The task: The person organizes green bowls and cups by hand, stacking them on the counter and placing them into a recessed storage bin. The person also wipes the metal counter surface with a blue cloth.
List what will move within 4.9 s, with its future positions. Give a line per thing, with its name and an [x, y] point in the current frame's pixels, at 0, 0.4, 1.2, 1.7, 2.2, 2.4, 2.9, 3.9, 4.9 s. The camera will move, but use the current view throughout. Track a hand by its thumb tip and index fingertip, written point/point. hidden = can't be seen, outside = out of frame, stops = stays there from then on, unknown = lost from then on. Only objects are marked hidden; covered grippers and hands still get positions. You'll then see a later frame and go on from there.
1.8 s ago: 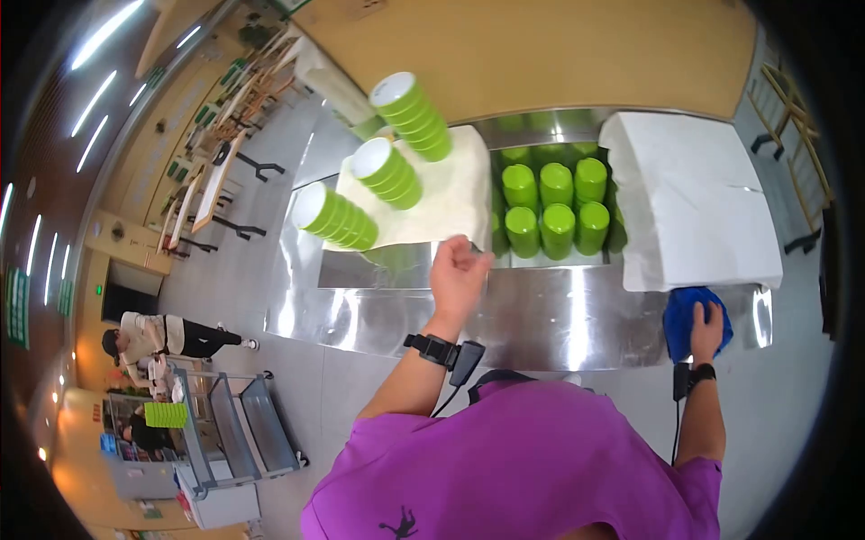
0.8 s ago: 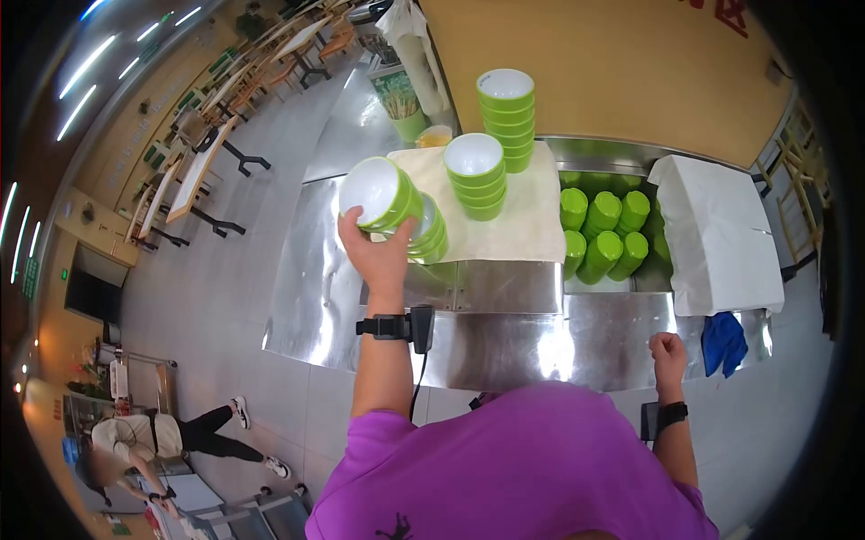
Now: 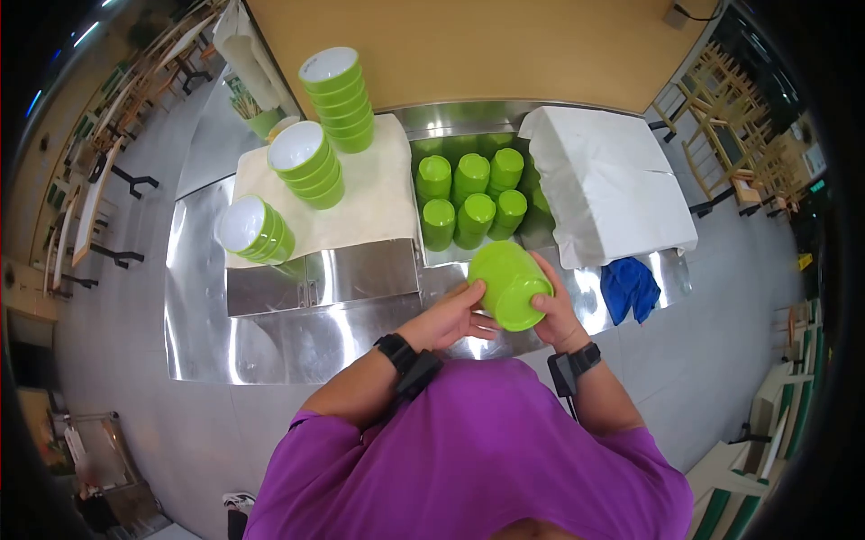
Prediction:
stack of green bowls: [511, 285] [491, 207] [438, 200] [437, 205] stops
stack of green bowls: [300, 153] [300, 153] [300, 153] [300, 153] [300, 153] [297, 153] [293, 142] [482, 291] [480, 298]
left hand: [480, 282]/[496, 285] [386, 338]/[375, 340] [346, 329]/[314, 334] stops
right hand: [534, 298]/[527, 255] [504, 202]/[499, 208] [445, 193]/[458, 212] [442, 205]/[451, 221] [349, 173]/[355, 113] [314, 191]/[316, 124] [303, 175]/[309, 117] [495, 306]/[490, 255] [503, 311]/[478, 260]

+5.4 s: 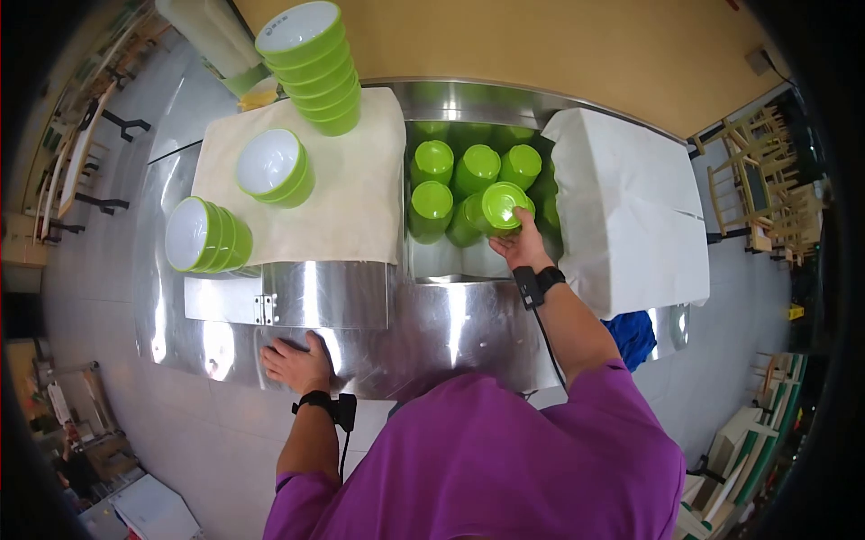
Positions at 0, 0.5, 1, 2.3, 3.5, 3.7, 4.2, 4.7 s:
stack of green bowls: [501, 209] [485, 208] stops
stack of green bowls: [276, 167] [276, 167] [276, 167] [526, 175] [521, 196] [519, 197] [519, 196] [526, 204]
right hand: [515, 208]/[505, 216] [494, 203]/[490, 218] [493, 197]/[511, 187] [543, 186]/[537, 180] [543, 205]/[514, 210] [543, 205]/[511, 211] [538, 200]/[519, 220] [531, 204]/[523, 216]

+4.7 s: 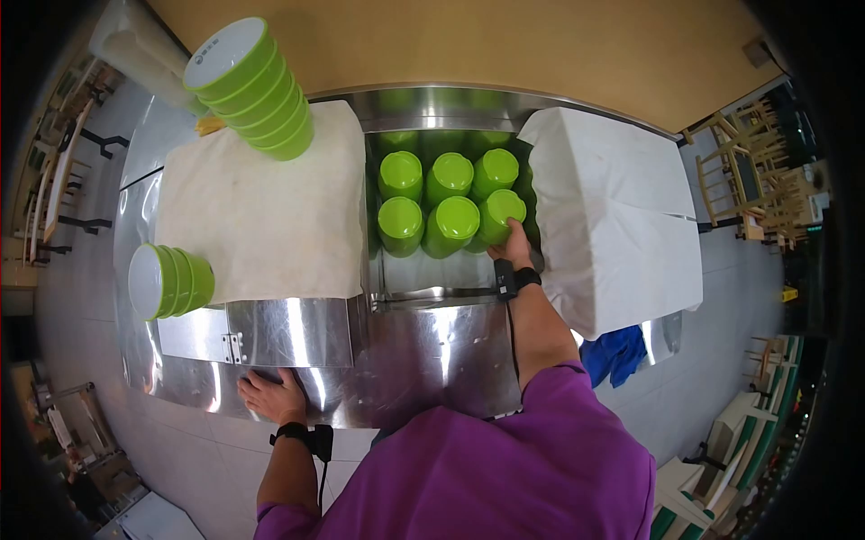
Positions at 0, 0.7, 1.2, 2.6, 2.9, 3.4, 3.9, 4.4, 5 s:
stack of green bowls: [172, 281] [172, 281] [172, 281] [373, 467] [392, 470] [389, 465] [399, 467] [454, 440] [419, 284]
left hand: [279, 370]/[247, 374] [281, 369]/[250, 377] [173, 370]/[175, 368] [336, 453]/[356, 419] [360, 442]/[376, 408] [393, 507]/[365, 420] [394, 466]/[398, 404] [428, 443]/[430, 378] [381, 396]/[373, 374]
right hand: [509, 214]/[501, 225] [478, 304]/[483, 299] [444, 389]/[453, 378] [424, 506]/[413, 416] [439, 504]/[430, 420] [458, 446]/[408, 411] [390, 478]/[460, 388] [482, 417]/[503, 338] [413, 298]/[410, 227]

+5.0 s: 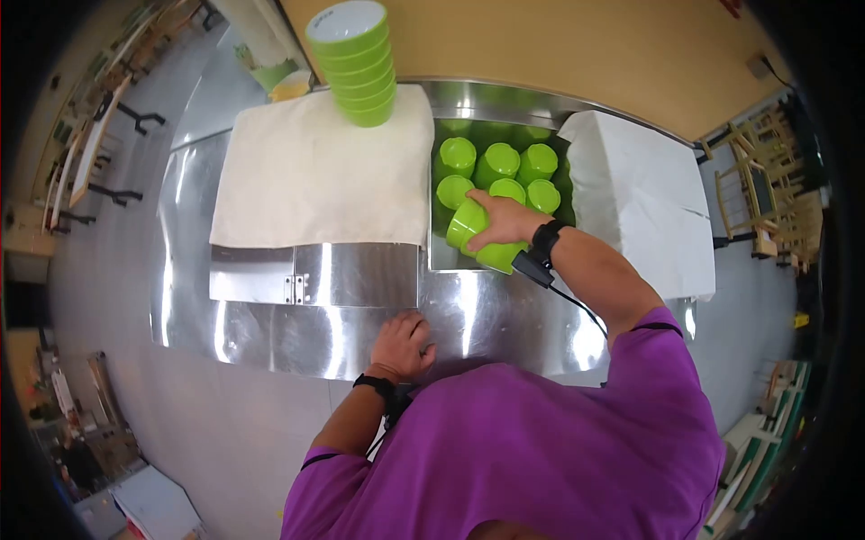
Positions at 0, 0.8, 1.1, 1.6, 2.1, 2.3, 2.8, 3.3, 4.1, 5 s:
stack of green bowls: [482, 236] hidden hidden hidden hidden hidden [462, 260] [462, 260] [462, 260] hidden
stack of green bowls: [347, 31] [347, 31] [347, 31] [347, 31] [347, 31] [347, 31] [347, 31] [349, 29] [329, 0] [548, 304]
left hand: [432, 347]/[427, 325] [429, 346]/[422, 325] [430, 341]/[425, 331] [427, 339]/[422, 328] [430, 342]/[422, 323] [430, 347]/[425, 328] [428, 350]/[424, 328] [355, 65]/[310, 28] [322, 40]/[288, 25] [547, 335]/[547, 272]
right hand: [476, 249]/[472, 193] [457, 260]/[454, 248] [439, 259]/[439, 248] [425, 251]/[420, 239] [422, 252]/[416, 238] [427, 256]/[412, 238] [505, 308]/[513, 276] [482, 367]/[512, 331] [483, 370]/[511, 328] [591, 299]/[561, 278]

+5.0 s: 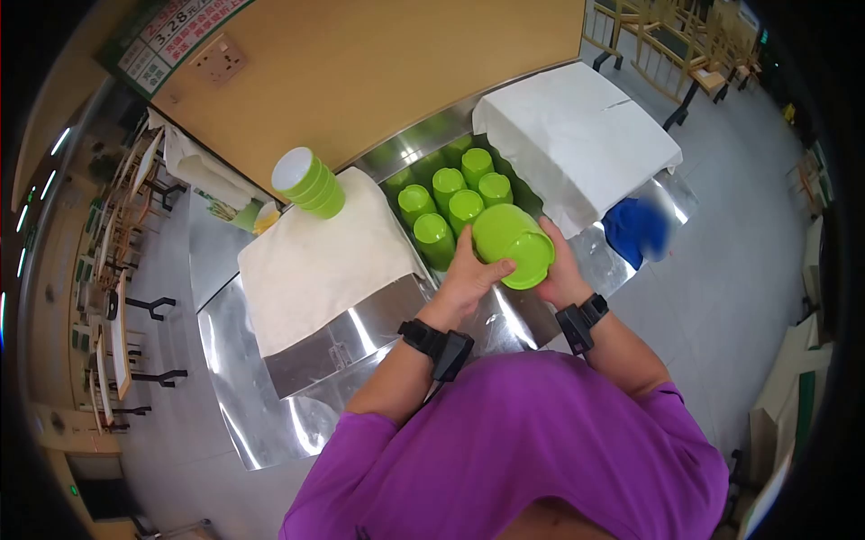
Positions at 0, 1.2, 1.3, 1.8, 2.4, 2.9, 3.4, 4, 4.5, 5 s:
stack of green bowls: [514, 246] [468, 257] [467, 258] [468, 266] [463, 265] [463, 265] [463, 265] [463, 265] [463, 265] hidden
stack of green bowls: [299, 175] [299, 175] [299, 175] [299, 175] [299, 175] [299, 175] [296, 174] [521, 239] [532, 271] [486, 232]
left hand: [514, 260]/[493, 223] [464, 246]/[460, 255] [461, 250]/[457, 258] [459, 263]/[458, 265] [454, 263]/[446, 264] [402, 173]/[362, 151] [318, 182]/[292, 185] [508, 251]/[503, 237] [506, 261]/[525, 274] [476, 231]/[474, 230]
right hand: [542, 219]/[512, 222] [532, 253]/[546, 232] [532, 254]/[546, 231] [532, 253]/[546, 231] [532, 253]/[546, 231] [532, 255]/[546, 231] [534, 254]/[547, 231] [535, 254]/[547, 235] [557, 267]/[538, 238] [531, 251]/[543, 230]

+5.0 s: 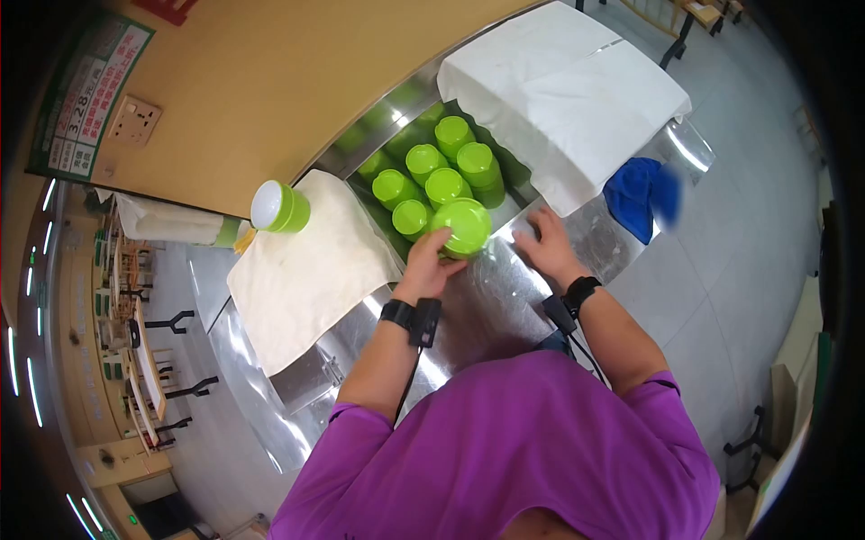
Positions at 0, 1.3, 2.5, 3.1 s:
stack of green bowls: [461, 227] [448, 246] stops
stack of green bowls: [280, 208] [280, 208] [275, 196] [519, 270]
left hand: [448, 230]/[449, 223] [434, 257]/[427, 258] [295, 200]/[283, 200] [488, 263]/[512, 262]
right hand: [518, 239]/[531, 211] [518, 254]/[528, 225] [520, 252]/[529, 227] [558, 252]/[530, 231]

